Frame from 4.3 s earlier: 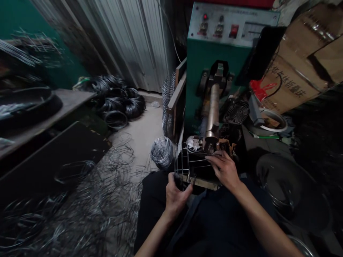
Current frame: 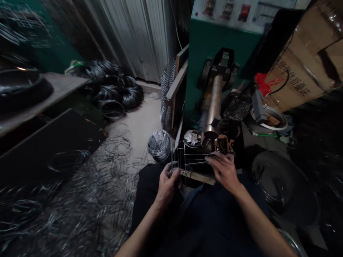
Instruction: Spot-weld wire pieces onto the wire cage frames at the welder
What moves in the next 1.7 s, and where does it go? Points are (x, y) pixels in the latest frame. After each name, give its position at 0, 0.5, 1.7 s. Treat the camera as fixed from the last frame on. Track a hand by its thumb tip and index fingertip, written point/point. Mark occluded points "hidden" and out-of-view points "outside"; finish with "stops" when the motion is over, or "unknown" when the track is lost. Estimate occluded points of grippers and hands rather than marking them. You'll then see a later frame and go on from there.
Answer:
wire cage frame with long loop: (189, 161) (185, 152) (183, 147)
left hand: (180, 168)/(177, 164) (176, 160)/(173, 157) (175, 152)/(174, 150)
right hand: (213, 163)/(206, 159) (210, 156)/(202, 153) (209, 148)/(207, 149)

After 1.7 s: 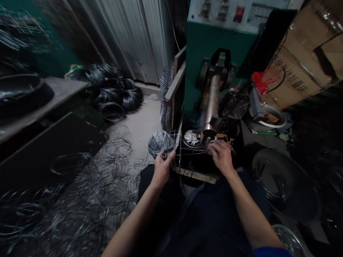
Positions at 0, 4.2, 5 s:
left hand: (175, 151)/(174, 149) (165, 142)/(162, 141) (156, 140)/(154, 142)
right hand: (208, 146)/(206, 148) (224, 170)/(225, 172) (223, 171)/(222, 171)

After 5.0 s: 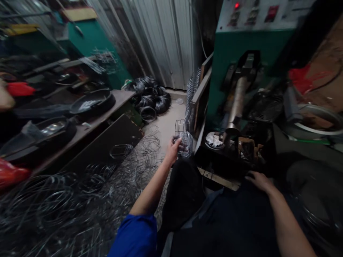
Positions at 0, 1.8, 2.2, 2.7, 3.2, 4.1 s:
curved wire cage frame: (182, 136) (211, 158) (212, 160) (211, 159) (214, 155) (214, 153)
long bent wire loop: hidden outside (327, 191) (237, 168) (234, 165) (232, 154)
left hand: (183, 137)/(181, 139) (212, 164)/(208, 159) (211, 166)/(207, 158) (212, 171)/(205, 156) (217, 168)/(209, 153) (219, 158)/(209, 145)
right hand: (247, 177)/(246, 176) outside outside (257, 166)/(266, 179) (251, 162)/(261, 174) (246, 151)/(255, 161)

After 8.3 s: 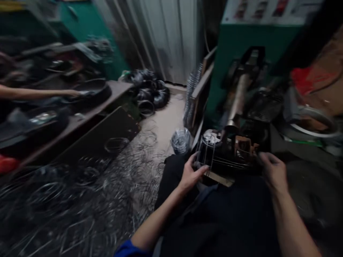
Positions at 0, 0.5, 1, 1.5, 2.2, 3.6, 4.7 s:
curved wire cage frame: (206, 154) (210, 152) (212, 149) (213, 147) (214, 145) (210, 152) (214, 146)
long bent wire loop: (233, 160) (227, 154) (227, 151) (228, 147) (229, 147) (229, 156) (230, 148)
left hand: (209, 166)/(200, 152) (213, 164)/(204, 151) (215, 161)/(206, 149) (217, 156)/(208, 145) (219, 155)/(210, 144) (209, 163)/(203, 152) (216, 154)/(208, 144)

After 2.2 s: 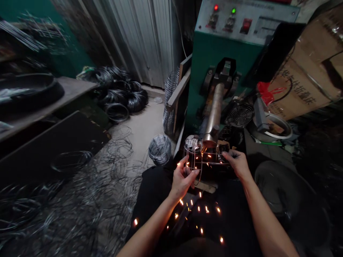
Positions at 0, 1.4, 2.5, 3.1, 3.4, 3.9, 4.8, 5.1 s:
curved wire cage frame: (193, 158) (189, 167) (193, 160) (193, 160) (194, 161) (193, 161) (195, 155) (195, 157)
long bent wire loop: (209, 158) (209, 169) (210, 160) (210, 157) (209, 159) (207, 159) (210, 154) (211, 155)
left hand: (198, 170)/(189, 157) (188, 181)/(182, 166) (195, 169)/(187, 157) unknown
right hand: (222, 153)/(232, 161) (225, 170)/(233, 173) (222, 157)/(232, 161) (223, 155)/(231, 160) (226, 158)/(230, 162) (217, 160)/(220, 166) (217, 151)/(221, 158) (221, 155)/(223, 155)

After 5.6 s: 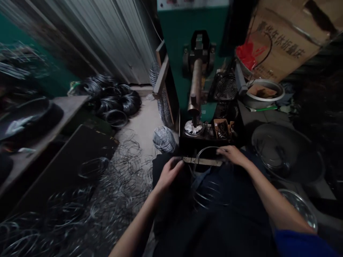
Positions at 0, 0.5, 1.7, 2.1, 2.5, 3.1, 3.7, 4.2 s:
curved wire cage frame: (208, 193) (207, 196) (208, 184) stops
long bent wire loop: (209, 158) (206, 162) (199, 143) stops
left hand: (187, 164)/(188, 163) (197, 155)/(199, 152) (187, 133)/(186, 135) stops
right hand: (217, 151)/(218, 156) (215, 154)/(211, 151) (205, 130)/(203, 133) (205, 130)/(202, 132) (205, 130)/(202, 131) (204, 130)/(201, 130) (204, 130)/(201, 129) (204, 130)/(204, 132)

